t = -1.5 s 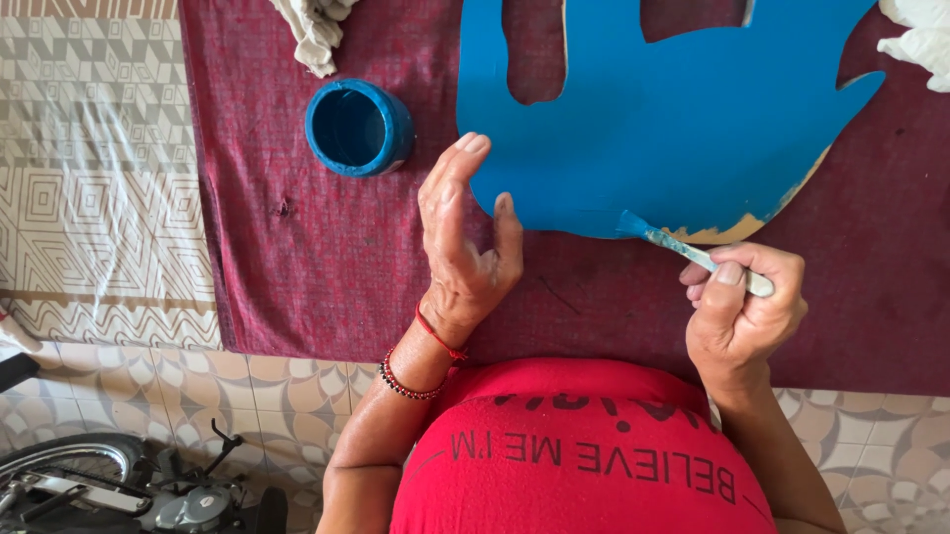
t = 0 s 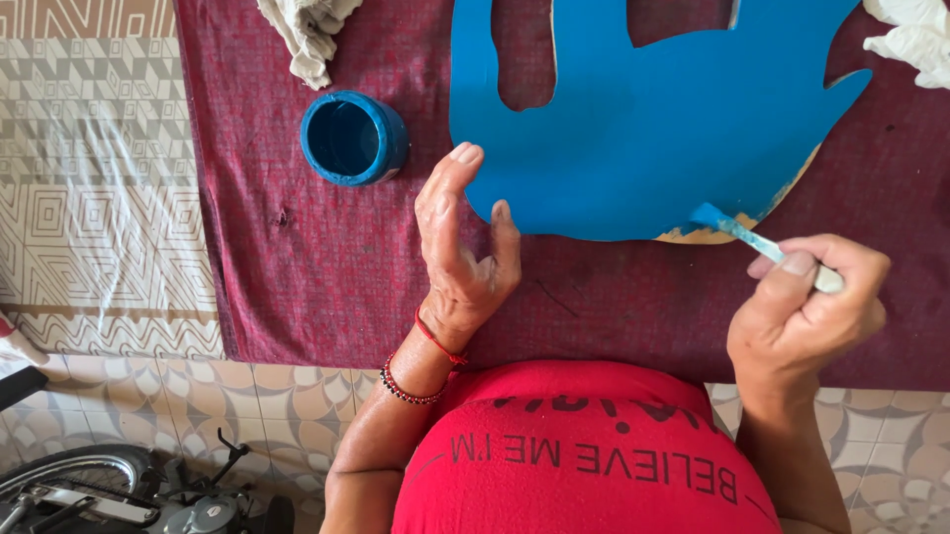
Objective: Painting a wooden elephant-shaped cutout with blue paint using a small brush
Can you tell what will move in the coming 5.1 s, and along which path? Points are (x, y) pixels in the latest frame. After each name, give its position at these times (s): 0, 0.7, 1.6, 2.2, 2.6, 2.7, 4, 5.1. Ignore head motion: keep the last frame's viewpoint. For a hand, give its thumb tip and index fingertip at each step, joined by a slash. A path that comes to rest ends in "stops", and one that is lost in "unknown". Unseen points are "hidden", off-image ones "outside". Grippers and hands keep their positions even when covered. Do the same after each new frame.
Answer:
blue wooden elephant cutout: (649, 126) (664, 125) (682, 131) (680, 136) (676, 135) (678, 136) (680, 135) (686, 140)
small white-handled paintbrush: (767, 248) (707, 254) (890, 187) (818, 242) (790, 266) (784, 272) (777, 277) (855, 252)
left hand: (502, 199)/(452, 187) (511, 199)/(470, 181) (510, 207)/(471, 194) (513, 211)/(480, 204) (511, 209)/(480, 204) (513, 211)/(480, 204) (518, 203)/(455, 196) (518, 212)/(490, 207)
right hand: (808, 248)/(789, 247) (738, 255)/(744, 249) (876, 213)/(905, 195) (806, 258)/(825, 243) (776, 282)/(800, 267) (771, 288)/(793, 273) (817, 277)/(793, 277) (858, 267)/(878, 258)

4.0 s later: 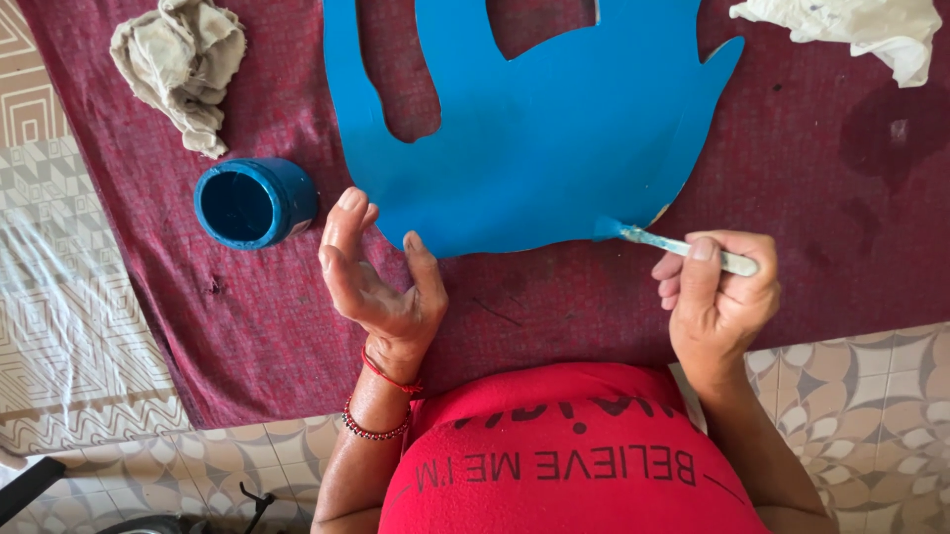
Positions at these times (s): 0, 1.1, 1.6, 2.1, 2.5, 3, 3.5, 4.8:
small white-handled paintbrush: (677, 246) (748, 206) (687, 284) (778, 185) (650, 282) (785, 112) (696, 228) (661, 61)
left hand: (407, 230)/(315, 246) (412, 237)/(341, 252) (416, 236)/(342, 250) (414, 236)/(338, 254) (408, 231)/(310, 256) (408, 242)/(331, 263) (404, 238)/(321, 259) (396, 243)/(298, 277)
right hand: (710, 240)/(694, 243) (758, 219)/(766, 208) (708, 291)/(713, 286) (802, 204)/(802, 191) (649, 294)/(647, 279) (811, 100)/(812, 94) (705, 223)/(703, 228) (684, 30)/(673, 42)

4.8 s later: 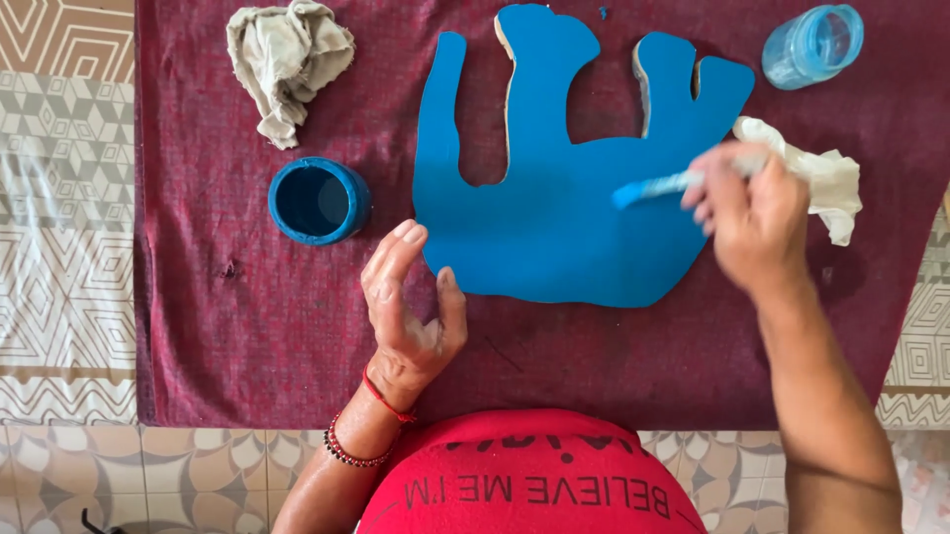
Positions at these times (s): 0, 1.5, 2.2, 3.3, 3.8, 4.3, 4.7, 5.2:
blue wooden elephant cutout: (579, 208) (584, 206) (582, 207) (579, 175) stops
small white-handled paintbrush: (690, 179) (725, 142) (724, 157) (585, 34) (563, 118) outside (542, 121) (564, 91)
left hand: (446, 268)/(397, 277) (447, 269)/(398, 278) (452, 274)/(399, 281) (456, 276)/(451, 293) (460, 305)/(440, 305) (452, 296)/(426, 315) (434, 304)/(382, 328) (442, 292)/(383, 334)
right hand: (714, 164)/(701, 169) (715, 126)/(710, 130) (752, 153)/(740, 146) (597, 53)/(580, 32) (565, 103)/(554, 106) outside (540, 112)/(542, 124) (569, 65)/(558, 76)

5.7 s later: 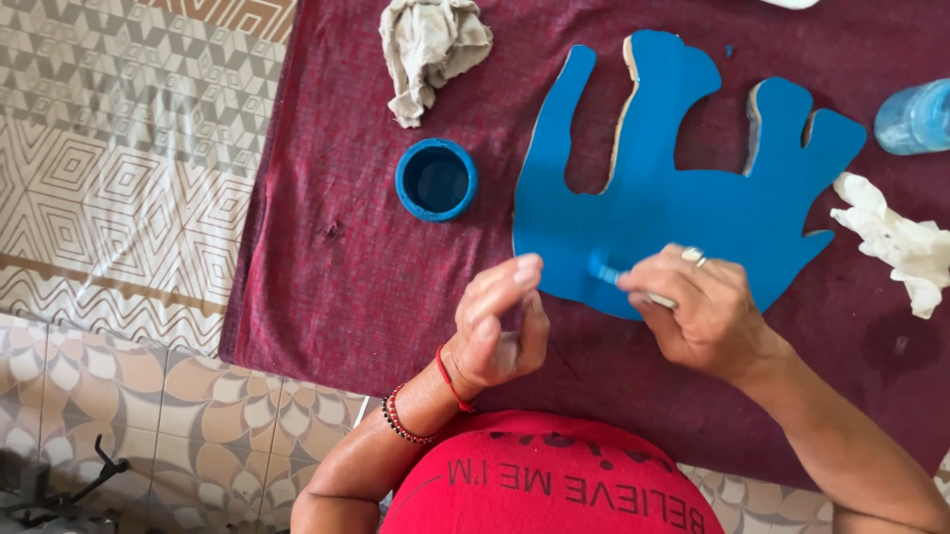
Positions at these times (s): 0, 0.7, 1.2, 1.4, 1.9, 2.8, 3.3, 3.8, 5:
blue wooden elephant cutout: (675, 220) (675, 220) (675, 220) (675, 220) (675, 220) (675, 220) (675, 220) (687, 213) (728, 189)
small white-handled paintbrush: (634, 285) (619, 8) (547, 247) (604, 251) (568, 261) (839, 349) (832, 348) (861, 377) outside
left hand: (528, 295)/(497, 324) (530, 325)/(499, 361) (489, 276)/(429, 307) (495, 271)/(447, 300) (498, 276)/(456, 307) (535, 290)/(519, 242) (542, 304)/(497, 243) (551, 315)/(471, 234) (643, 266)/(692, 245)
right hand: (628, 289)/(627, 284) outside (541, 258)/(545, 249) (606, 254)/(607, 248) (570, 275)/(560, 256) (728, 358)/(817, 339) (697, 363)/(832, 342) (719, 390)/(868, 394) (821, 436)/outside

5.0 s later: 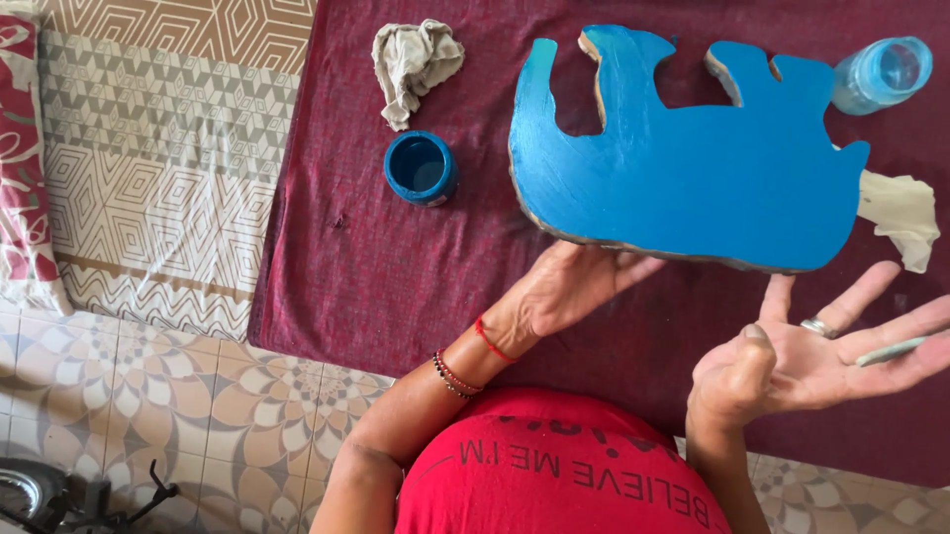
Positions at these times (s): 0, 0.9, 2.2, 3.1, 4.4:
blue wooden elephant cutout: (686, 166) (679, 158) (667, 131) (704, 124) (711, 127)
small white-handled paintbrush: (917, 346) (387, 228) (404, 193) (603, 196) (709, 269)
left hand: (601, 224)/(646, 205) (521, 212)/(569, 180) (480, 200)/(487, 166) (594, 191)/(658, 195) (606, 171)/(682, 152)
right hand: (763, 344)/(946, 337) (391, 229)/(372, 214) (401, 187)/(399, 180) (630, 246)/(644, 224) (733, 283)/(763, 303)

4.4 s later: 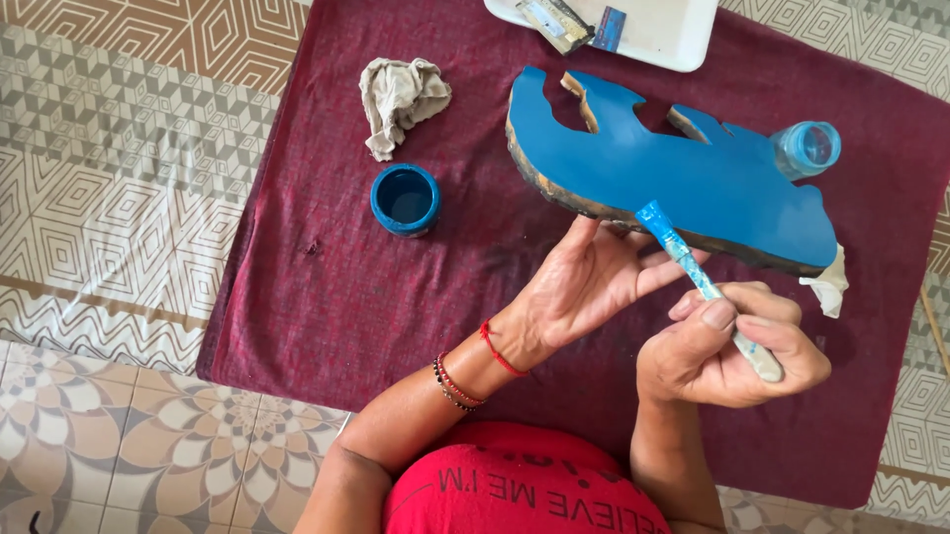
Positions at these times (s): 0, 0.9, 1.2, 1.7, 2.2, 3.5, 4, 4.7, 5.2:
small white-handled paintbrush: (710, 292) (687, 295) (704, 301) (697, 307) (691, 302) (774, 300) (714, 311) (693, 302) (696, 311)
right hand: (731, 304)/(756, 323) (701, 304)/(733, 327) (721, 312)/(746, 332) (711, 316)/(732, 336) (704, 309)/(731, 334) (787, 339)/(807, 323) (749, 328)/(738, 308) (716, 321)/(716, 305) (725, 330)/(725, 315)

